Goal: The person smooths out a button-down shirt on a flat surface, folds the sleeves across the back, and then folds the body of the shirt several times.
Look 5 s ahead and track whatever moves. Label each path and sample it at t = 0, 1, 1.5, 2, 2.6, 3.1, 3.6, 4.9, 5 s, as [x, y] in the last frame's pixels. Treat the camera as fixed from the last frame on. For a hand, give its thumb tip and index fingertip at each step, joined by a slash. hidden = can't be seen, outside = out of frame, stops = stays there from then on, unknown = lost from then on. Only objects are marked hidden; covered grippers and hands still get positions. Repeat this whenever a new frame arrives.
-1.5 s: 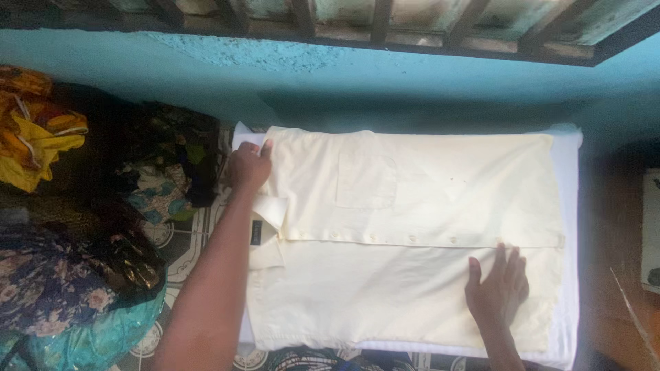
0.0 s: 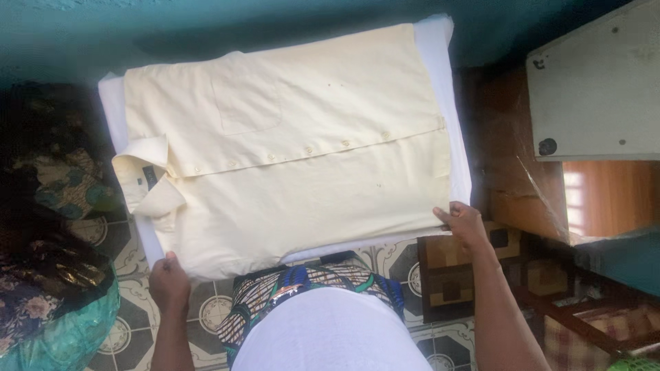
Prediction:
cream button-down shirt: [289, 155] [300, 141] [300, 141] [300, 141] [300, 141] [300, 141] [285, 146] [302, 145] [302, 145]
left hand: [170, 253]/[175, 264] [324, 189]/[308, 163] [328, 188]/[316, 161] [323, 185]/[312, 160] [320, 179]/[310, 152] [226, 227]/[212, 199] [139, 183]/[126, 195] [237, 223]/[220, 198] [251, 222]/[226, 191]
right hand: [436, 209]/[447, 207] [329, 199]/[333, 163] [334, 204]/[340, 169] [389, 172]/[408, 143] [392, 165]/[419, 141] [323, 185]/[345, 152] [316, 190]/[336, 155] [314, 194]/[337, 159] [328, 196]/[351, 163]

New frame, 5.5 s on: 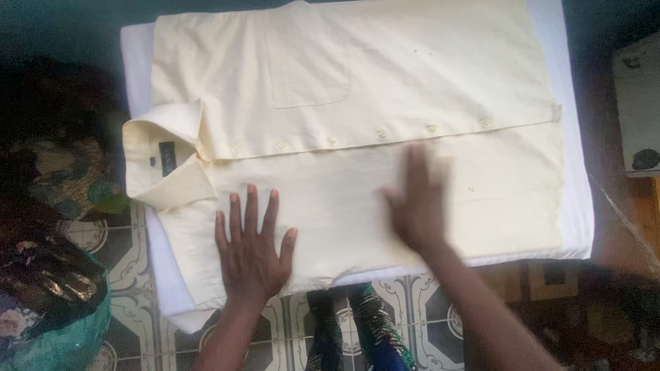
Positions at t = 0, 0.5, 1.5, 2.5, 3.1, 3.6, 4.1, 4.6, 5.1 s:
cream button-down shirt: [356, 139] [356, 139] [356, 139] [356, 139] [356, 139] [356, 139] [356, 139] [333, 139] [328, 157]
left hand: [292, 231]/[272, 190] [293, 229]/[272, 191] [298, 238]/[285, 206] [305, 239]/[287, 202] [330, 216]/[320, 176] [330, 237]/[305, 195] [168, 250]/[132, 224] [150, 251]/[167, 267] [154, 279]/[149, 291]
right hand: [381, 189]/[411, 148] [535, 146]/[575, 117] [338, 256]/[347, 201] [484, 189]/[520, 152] [382, 197]/[389, 157] [367, 231]/[385, 185] [522, 195]/[558, 170] [520, 197]/[550, 204] [524, 229]/[533, 240]

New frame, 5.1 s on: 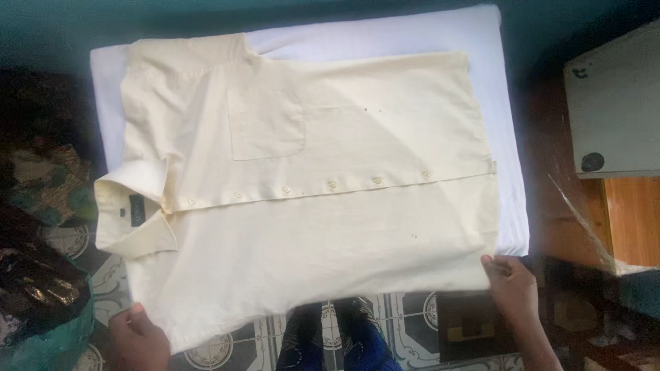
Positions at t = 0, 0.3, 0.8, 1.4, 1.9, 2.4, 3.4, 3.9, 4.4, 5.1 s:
cream button-down shirt: [304, 188] [302, 180] [302, 180] [304, 171] [304, 165] [305, 164] [311, 160] [302, 168] stops
left hand: [139, 305]/[134, 314] [199, 228]/[191, 229] [323, 164]/[315, 141] [320, 164]/[311, 141] [331, 162]/[314, 136] stops
right hand: [486, 258]/[494, 267] [480, 187]/[482, 189] [463, 110]/[472, 111] [450, 103]/[447, 93] [469, 59]/[471, 47] [443, 62]/[452, 66] [465, 35]/[470, 31] [445, 58]/[457, 55] [426, 151]/[447, 149] [407, 141]/[425, 102]

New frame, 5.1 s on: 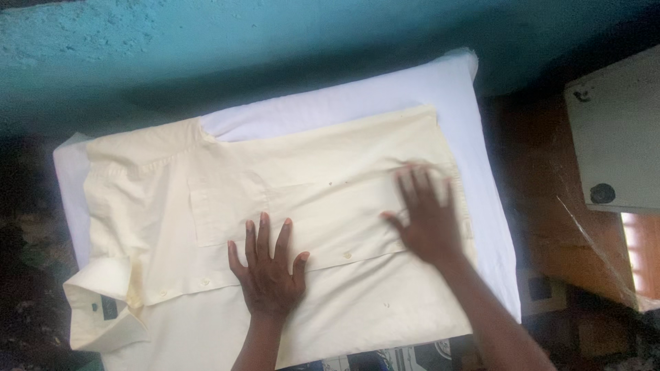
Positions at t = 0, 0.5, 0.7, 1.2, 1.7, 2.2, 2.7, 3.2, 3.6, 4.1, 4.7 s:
cream button-down shirt: [278, 258] [275, 260] [279, 263] [279, 262] [281, 263] [293, 250] [283, 256] [293, 253] [281, 255] [271, 254] [272, 255]
left hand: [305, 252]/[286, 221] [306, 252]/[287, 223] [308, 254]/[289, 225] [311, 257]/[292, 227] [310, 254]/[291, 225] [309, 252]/[286, 224] [75, 212]/[50, 220] [61, 200]/[54, 209] [66, 152]/[71, 166] [60, 137]/[56, 141] [261, 208]/[233, 172]
right hand: [386, 213]/[403, 171] [459, 192]/[465, 194] [457, 198]/[457, 195] [461, 193]/[468, 196] [456, 210]/[469, 207] [464, 220]/[481, 211] [473, 209]/[495, 199] [477, 206]/[499, 195] [454, 143]/[456, 118] [405, 99]/[413, 94] [330, 195]/[342, 148]

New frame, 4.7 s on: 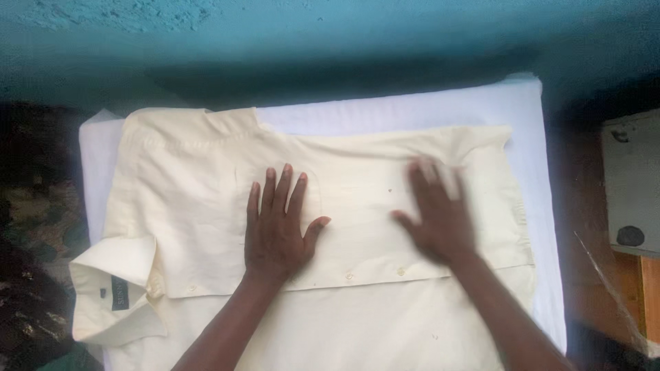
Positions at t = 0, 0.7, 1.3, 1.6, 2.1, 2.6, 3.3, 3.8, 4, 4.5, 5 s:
cream button-down shirt: [315, 268] [315, 268] [315, 268] [315, 268] [315, 268] [315, 268] [315, 268] [324, 268] [327, 279] [312, 268] [317, 260]
left hand: [325, 219]/[300, 177] [336, 223]/[308, 176] [324, 213]/[314, 174] [326, 215]/[317, 176] [328, 217]/[317, 176] [327, 212]/[316, 174] [327, 216]/[314, 177] [383, 348]/[373, 336] outside/[388, 356] outside outside
right hand: [394, 213]/[414, 164] [465, 159]/[492, 121] [446, 143]/[478, 102] [418, 159]/[457, 116] [556, 199]/[601, 175] [533, 242]/[575, 215] [548, 322]/[595, 314] [524, 355]/[529, 362] outside/[506, 369] [503, 350]/[506, 361] [532, 355]/[520, 358]

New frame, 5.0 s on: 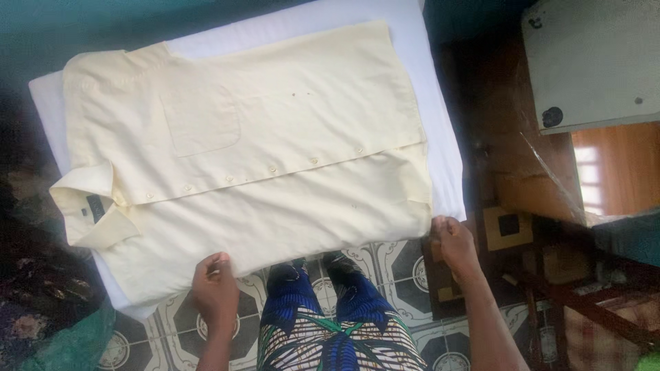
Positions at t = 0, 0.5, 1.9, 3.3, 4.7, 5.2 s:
cream button-down shirt: [251, 170] [251, 167] [258, 158] [246, 167] [233, 157] [233, 157]
left hand: [224, 258]/[221, 259] [138, 278]/[111, 290] [124, 269]/[132, 277] [57, 123]/[48, 136] [120, 100]/[103, 66] [206, 106]/[177, 66]
right hand: [438, 218]/[434, 226] [427, 160]/[437, 153] [423, 209]/[444, 205] [303, 98]/[323, 59] [306, 94]/[326, 55] [339, 80]/[360, 43]

